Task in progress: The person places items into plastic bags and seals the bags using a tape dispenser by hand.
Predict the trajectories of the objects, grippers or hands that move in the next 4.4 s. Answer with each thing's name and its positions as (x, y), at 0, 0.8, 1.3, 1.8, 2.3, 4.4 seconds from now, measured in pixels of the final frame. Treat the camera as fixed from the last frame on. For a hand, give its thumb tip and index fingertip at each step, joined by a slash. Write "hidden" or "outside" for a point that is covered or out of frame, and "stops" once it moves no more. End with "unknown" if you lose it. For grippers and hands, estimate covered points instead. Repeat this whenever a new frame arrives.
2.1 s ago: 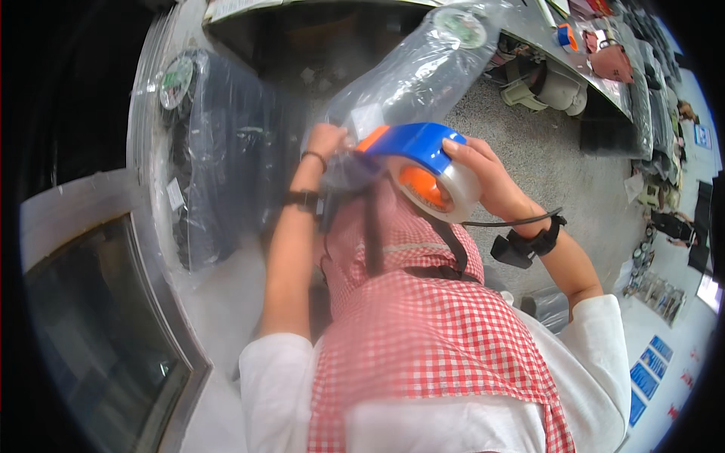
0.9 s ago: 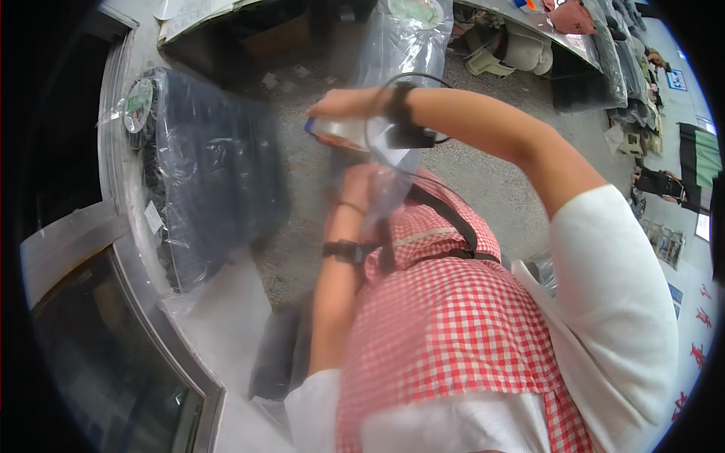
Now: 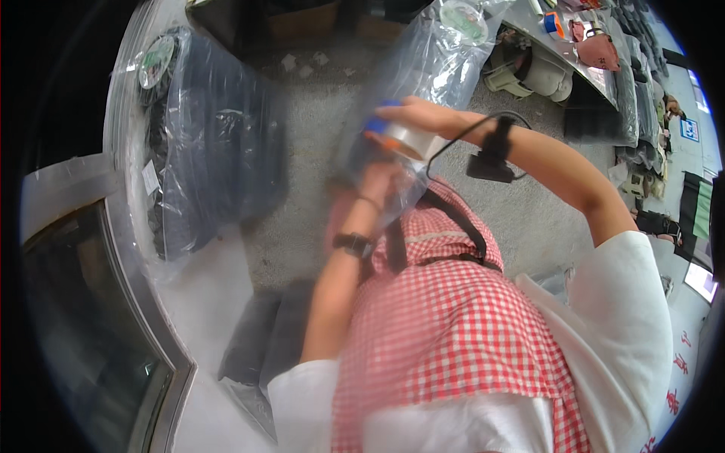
dark roll in clear plastic bag: (421, 82) (425, 92) (427, 87) (388, 85) (396, 76) (400, 30)
blue and orange tape dispenser: (397, 131) (459, 174) (498, 128) (490, 78) outside outside
left hand: (397, 166)/(401, 166) (362, 139)/(361, 146) (398, 152)/(414, 159) (375, 141)/(355, 133) (370, 106)/(357, 87) outside
right hand: (377, 114)/(389, 125) (442, 180)/(451, 180) (468, 133)/(480, 141) (460, 102)/(471, 96) outside outside

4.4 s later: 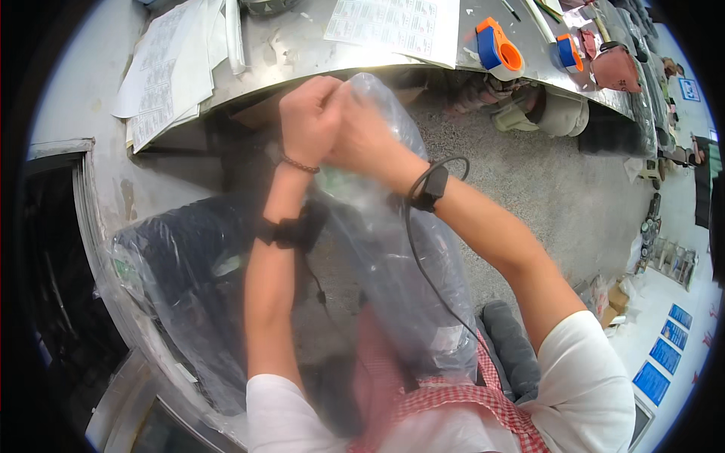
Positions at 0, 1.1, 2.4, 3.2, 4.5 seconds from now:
dark roll in clear plastic bag: (399, 243) (405, 249) (416, 226) (404, 213) (399, 221)
left hand: (341, 89)/(339, 88) (363, 96)/(357, 99) (390, 139)/(393, 115) (363, 120)/(342, 80) (349, 100)/(336, 89)
right hand: (308, 132)/(315, 110) (338, 139)/(347, 117) (406, 96)/(411, 82) (377, 85)/(389, 80) (356, 126)/(337, 77)

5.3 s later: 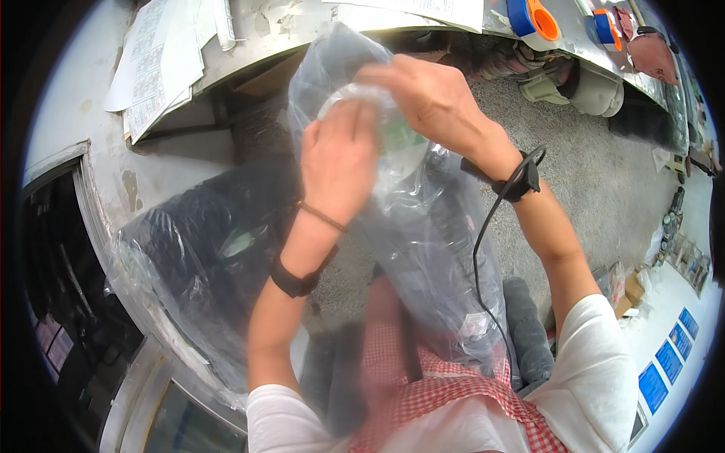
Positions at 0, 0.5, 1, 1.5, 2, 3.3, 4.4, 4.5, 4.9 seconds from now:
dark roll in clear plastic bag: (417, 221) (415, 225) (414, 224) (405, 229) (403, 235) (394, 235) (393, 238) (373, 241) (373, 242)
left hand: (369, 137)/(373, 107) (356, 139)/(340, 106) (381, 109)/(348, 72) (394, 113)/(392, 94) (374, 108)/(380, 92) (375, 121)/(373, 111) (300, 149)/(241, 153) (264, 131)/(234, 135) (269, 147)/(259, 144)
right hand: (386, 87)/(360, 76) (375, 78)/(382, 61) (382, 74)/(393, 54) (349, 103)/(348, 88) (334, 85)/(345, 71) (314, 100)/(325, 87) (311, 113)/(317, 102) (299, 115)/(304, 104) (308, 163)/(298, 163)

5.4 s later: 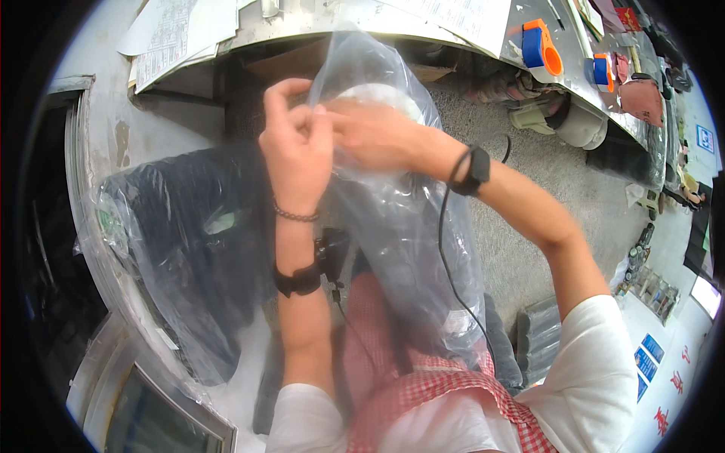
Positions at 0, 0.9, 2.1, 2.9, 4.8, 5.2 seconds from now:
dark roll in clear plastic bag: (403, 217) (399, 213) (422, 220) (428, 215) (410, 212) (415, 210)
left hand: (321, 107)/(308, 87) (339, 74)/(333, 77) (330, 62)/(327, 74) (400, 109)/(397, 87) (349, 86)/(363, 49) (365, 75)/(362, 56)
right hand: (328, 154)/(322, 134) (321, 103)/(336, 103) (406, 69)/(426, 60) (393, 59)/(407, 47) (379, 96)/(363, 83) (368, 65)/(363, 10)

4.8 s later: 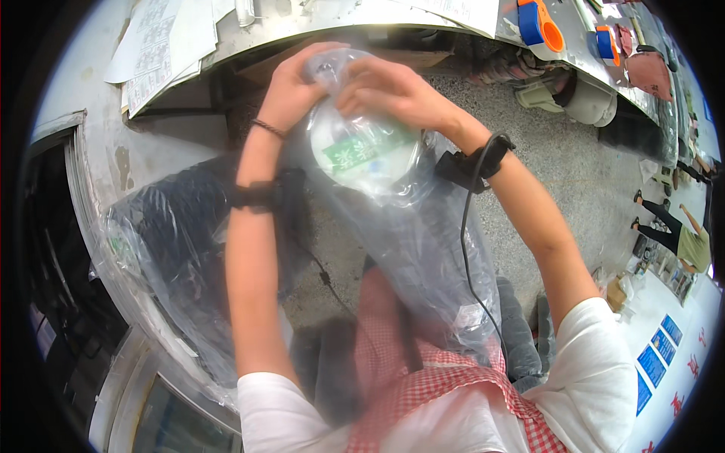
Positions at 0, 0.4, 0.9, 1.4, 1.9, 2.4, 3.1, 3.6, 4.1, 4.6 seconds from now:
dark roll in clear plastic bag: (406, 215) (411, 213) (409, 214) (408, 217) (408, 213) (396, 212) (399, 210) (399, 218) (424, 219) (440, 235)
left hand: (331, 89)/(341, 47) (348, 74)/(343, 54) (364, 65)/(350, 55) (353, 65)/(335, 51) (380, 107)/(372, 96) (363, 117)/(368, 97) (378, 108)/(385, 91) (380, 112)/(384, 94) (341, 167)/(339, 143) (376, 168)/(370, 132)
right hand: (361, 97)/(343, 85) (343, 67)/(328, 10) (387, 68)/(392, 45) (364, 75)/(371, 53) (362, 74)/(370, 54) (337, 87)/(320, 54) (371, 65)/(341, 66) (326, 84)/(318, 69) (328, 72)/(339, 59) (335, 65)/(336, 43)

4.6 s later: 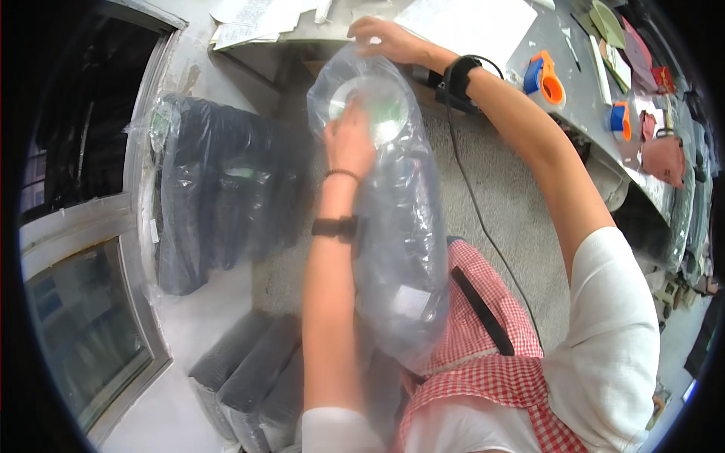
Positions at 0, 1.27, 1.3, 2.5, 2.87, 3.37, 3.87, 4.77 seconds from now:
dark roll in clear plastic bag: (391, 204) (381, 172) (381, 171) (401, 206) (405, 211) (386, 212) (406, 204) (378, 182)
blue and orange tape dispenser: (545, 82) (545, 82) (545, 82) (380, 45) (342, 105) (322, 26) (359, 94) (457, 103)
left hand: (358, 131)/(362, 104) (370, 103)/(370, 108) (371, 105)/(371, 109) (399, 101)/(401, 111) (409, 100)/(410, 105) (378, 101)/(384, 112) (413, 101)/(413, 112) (358, 113)/(359, 118)
right hand: (352, 50)/(359, 40) (352, 73)/(358, 76) (354, 71)/(359, 74) (384, 5)/(382, 35) (328, 121)/(330, 120) (287, 0)/(317, 29) (325, 92)/(342, 98) (446, 131)/(449, 117)

